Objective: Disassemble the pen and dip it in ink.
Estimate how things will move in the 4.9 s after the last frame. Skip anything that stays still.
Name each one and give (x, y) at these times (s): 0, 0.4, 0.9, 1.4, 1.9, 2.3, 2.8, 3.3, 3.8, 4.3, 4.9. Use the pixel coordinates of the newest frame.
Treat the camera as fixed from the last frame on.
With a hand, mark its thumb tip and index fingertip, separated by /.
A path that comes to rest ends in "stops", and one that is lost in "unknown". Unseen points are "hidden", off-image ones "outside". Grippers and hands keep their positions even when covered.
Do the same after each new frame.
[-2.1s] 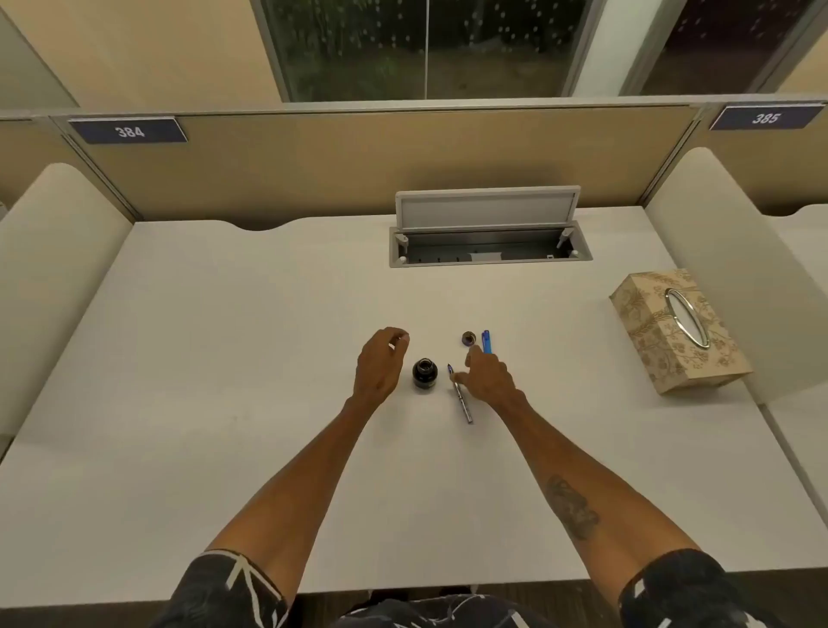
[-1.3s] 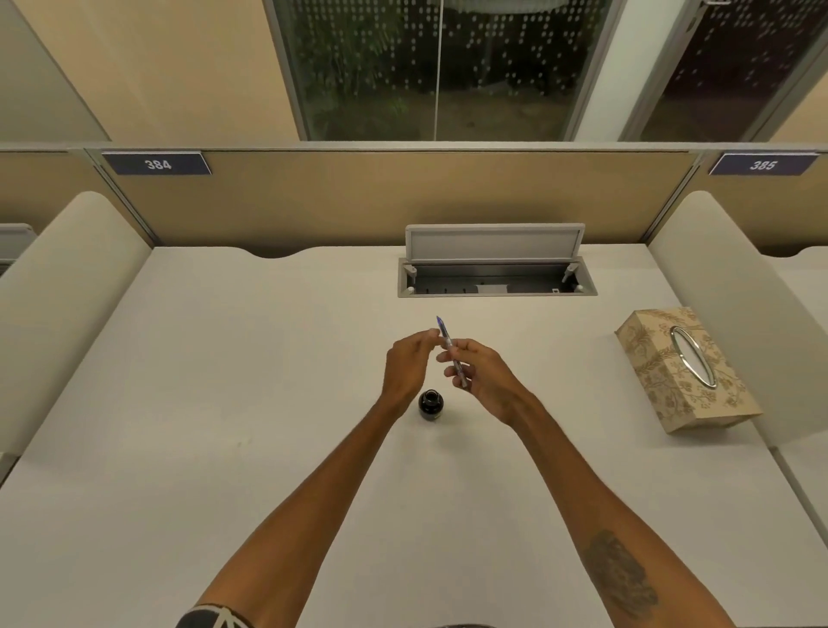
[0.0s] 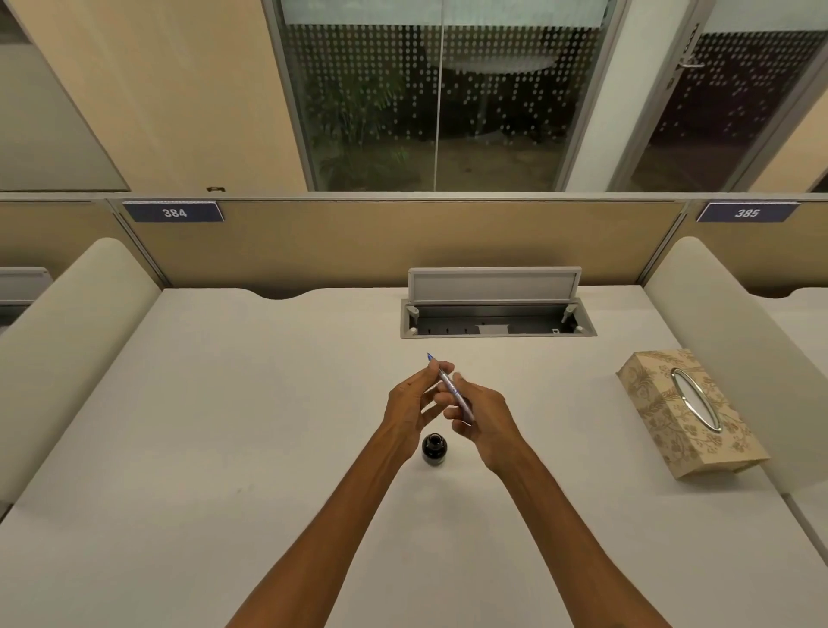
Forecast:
blue-tipped pen section with red ink converter: (440, 372) (441, 376) (439, 375) (439, 375) (436, 376) (431, 377) (439, 389) (457, 385) (463, 410) (452, 416) (445, 418)
silver-blue pen barrel: (463, 407) (467, 413) (464, 413) (457, 416) (463, 423) (469, 445) (491, 440) (508, 428) (510, 402) (490, 398) (474, 397)
left hand: (432, 366)/(451, 371) (432, 370)/(450, 373) (430, 369)/(448, 372) (429, 369)/(448, 373) (426, 367)/(443, 369) (415, 363)/(430, 364) (425, 382)/(435, 376) (431, 381)/(443, 384) (434, 397)/(435, 390) (440, 423)/(442, 423) (437, 432)/(440, 428)
right hand: (452, 374)/(439, 388) (454, 380)/(440, 389) (448, 384)/(440, 392) (448, 384)/(438, 391) (445, 389)/(431, 398) (459, 409)/(448, 416) (464, 413)/(462, 410) (489, 395)/(484, 393) (489, 394)/(484, 396) (473, 400)/(468, 403) (454, 400)/(454, 403)

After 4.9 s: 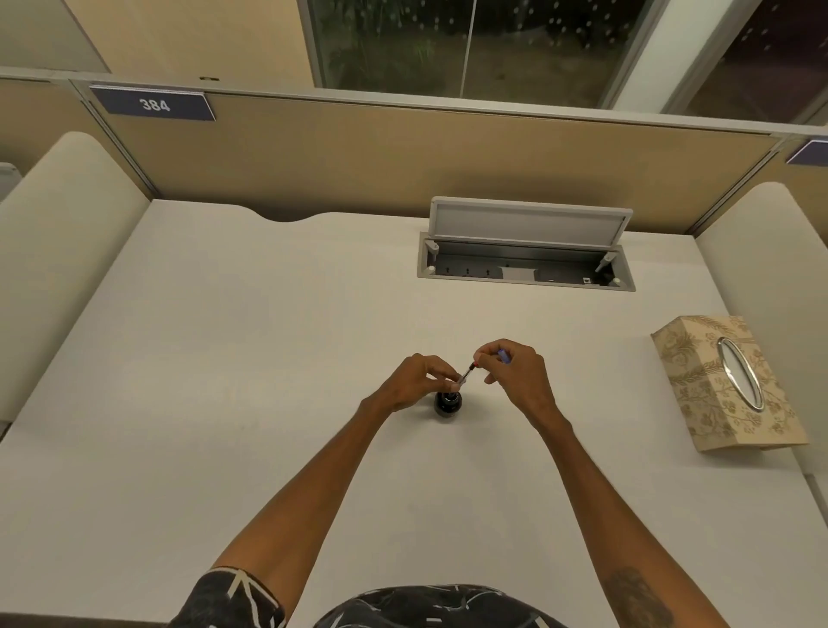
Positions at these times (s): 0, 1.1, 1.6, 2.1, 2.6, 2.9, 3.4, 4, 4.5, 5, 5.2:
right hand: (479, 358)/(479, 362) (474, 366)/(475, 369) (474, 370)/(472, 370) (480, 369)/(476, 371) (479, 366)/(486, 379) (473, 359)/(489, 382) (472, 363)/(484, 372) (475, 360)/(484, 361) (482, 364)/(482, 367) stops

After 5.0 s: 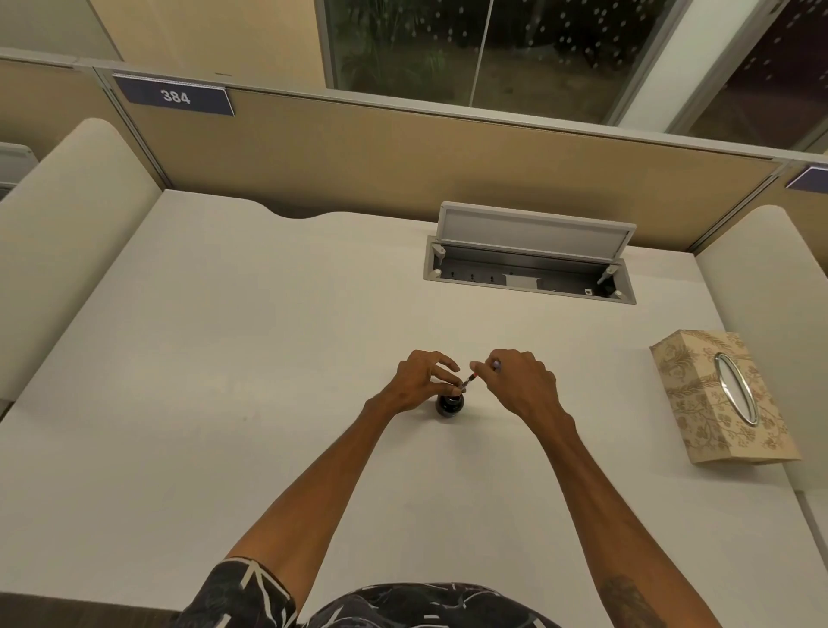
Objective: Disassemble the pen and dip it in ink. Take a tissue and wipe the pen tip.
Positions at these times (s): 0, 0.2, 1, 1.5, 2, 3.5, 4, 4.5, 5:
blue-tipped pen section with red ink converter: (467, 382) (468, 382) (468, 381) (469, 381) (468, 381) (466, 382) (471, 386) (487, 357) (478, 362)
silver-blue pen barrel: (495, 365) (496, 367) (498, 366) (497, 367) (495, 366) (496, 368) (502, 374) (532, 403) (507, 428)
left hand: (458, 392)/(457, 389) (457, 392)/(457, 388) (457, 391)/(457, 388) (458, 391)/(458, 389) (458, 391)/(457, 388) (455, 382)/(461, 373) (450, 374)/(457, 366) (434, 348)/(449, 355) (479, 363)/(483, 352)
right hand: (476, 362)/(489, 374) (481, 365)/(485, 372) (478, 365)/(488, 373) (484, 368)/(487, 372) (479, 363)/(489, 372) (483, 375)/(479, 381) (488, 378)/(485, 384) (515, 373)/(509, 373) (494, 384)/(482, 380)

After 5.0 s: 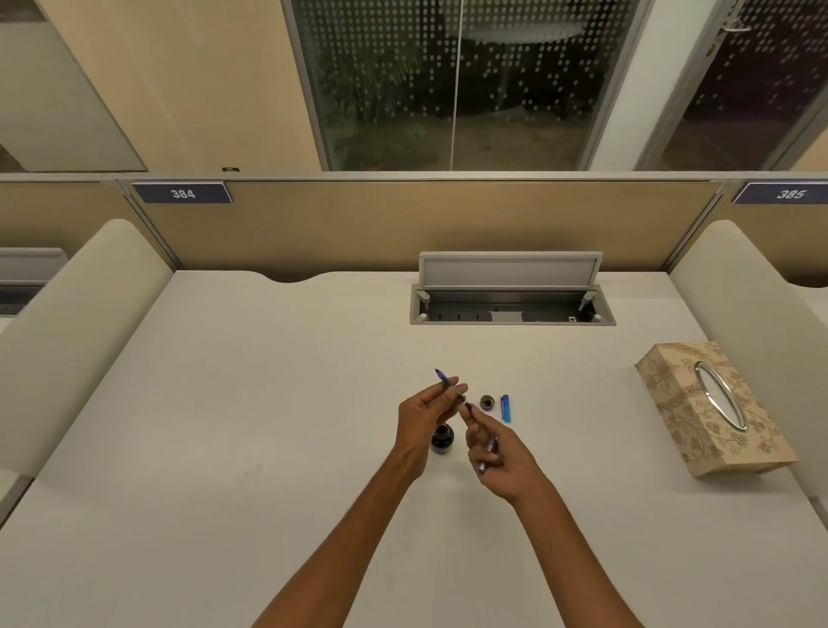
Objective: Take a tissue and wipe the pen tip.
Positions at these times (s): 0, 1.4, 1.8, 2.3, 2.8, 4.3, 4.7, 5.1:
blue-tipped pen section with red ink converter: (454, 392) (518, 414) (521, 414) (529, 417) (530, 417) (529, 416) (538, 417) (523, 406)
silver-blue pen barrel: (488, 453) (750, 391) (736, 397) (735, 395) (751, 395) (773, 376) (805, 348) (667, 364)
white tissue: hidden hidden hidden hidden hidden (735, 390) (748, 353) (624, 353)
left hand: (455, 392)/(459, 382) (515, 406)/(521, 401) (519, 406)/(525, 401) (527, 409)/(533, 407) (527, 409)/(533, 406) (528, 410)/(534, 405) (536, 409)/(542, 404) (523, 398)/(528, 393)
right hand: (471, 412)/(461, 409) (751, 392)/(737, 394) (727, 400)/(722, 389) (734, 395)/(736, 404) (746, 394)/(741, 400) (752, 370)/(745, 376) (772, 332)/(763, 338) (649, 343)/(631, 341)

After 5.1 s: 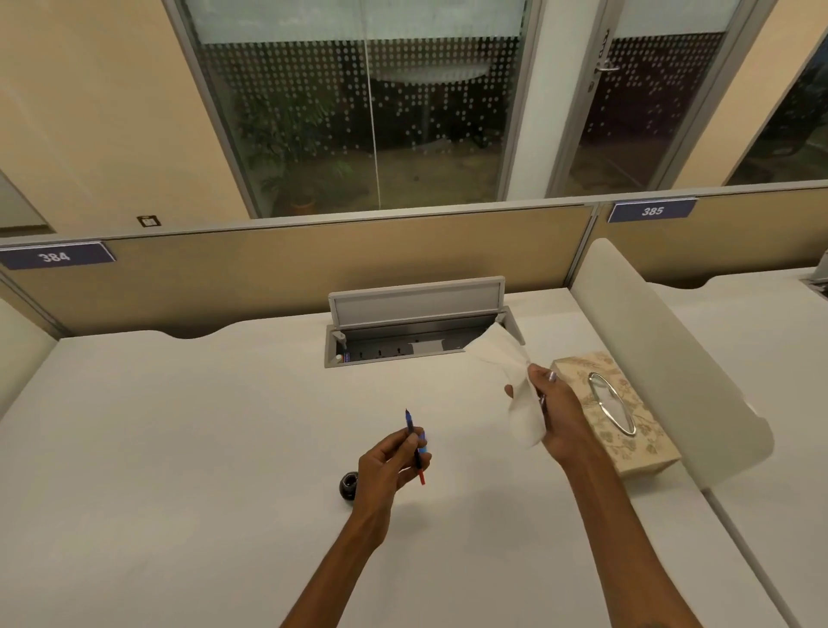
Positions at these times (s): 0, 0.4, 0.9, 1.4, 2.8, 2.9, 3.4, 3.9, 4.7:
blue-tipped pen section with red ink converter: (415, 448) (383, 447) (354, 445) (354, 437) (353, 432) (351, 432) (341, 423) (340, 423) (322, 408)
silver-blue pen barrel: (547, 386) (489, 394) (409, 405) (407, 418) (418, 415) (417, 415) (424, 412) (422, 392) hidden
white tissue: (510, 379) (437, 408) (382, 422) (369, 413) (384, 413) (382, 414) (384, 411) (380, 402) (383, 419)
left hand: (414, 440)/(421, 433) (379, 437)/(391, 432) (356, 438)/(358, 425) (348, 426)/(360, 428) (357, 429)/(356, 425) (358, 428)/(353, 426) (346, 418)/(341, 413) (345, 411)/(343, 404) (321, 395)/(321, 386)
right hand: (528, 368)/(515, 366) (439, 395)/(441, 392) (383, 400)/(384, 405) (387, 395)/(374, 396) (397, 392)/(398, 393) (396, 395)/(395, 394) (402, 388)/(394, 385) (382, 389)/(390, 378) (389, 390)/(389, 396)

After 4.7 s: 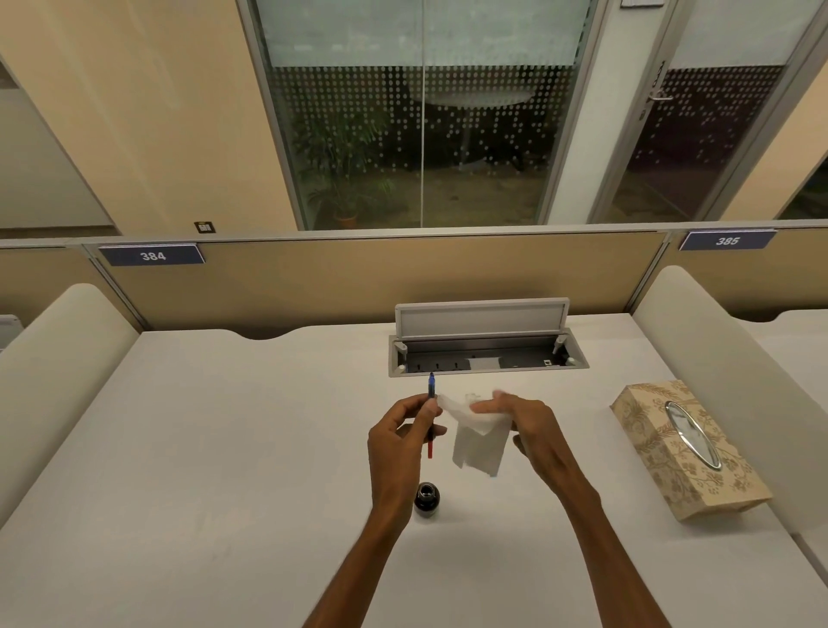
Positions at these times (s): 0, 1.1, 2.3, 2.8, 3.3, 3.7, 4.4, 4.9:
blue-tipped pen section with red ink converter: (431, 414) (464, 427) (457, 439) (447, 426) (449, 421) (440, 406) (418, 395) (422, 395)
silver-blue pen barrel: hidden (517, 415) hidden hidden (502, 443) (487, 436) (458, 443) (459, 431)
white tissue: (477, 431) (488, 396) (486, 399) (492, 402) (465, 427) (434, 445) (409, 447) (412, 454)
left hand: (430, 402)/(430, 393) (466, 414)/(465, 409) (470, 424)/(455, 415) (452, 415)/(448, 404) (438, 408)/(453, 400) (428, 400)/(440, 396) (405, 389)/(410, 389) (417, 392)/(423, 391)
right hand: (486, 402)/(482, 408) (479, 398)/(474, 395) (474, 392)/(489, 380) (488, 394)/(496, 382) (483, 408)/(464, 415) (444, 433)/(446, 430) (446, 448)/(452, 431) (446, 429)/(452, 415)

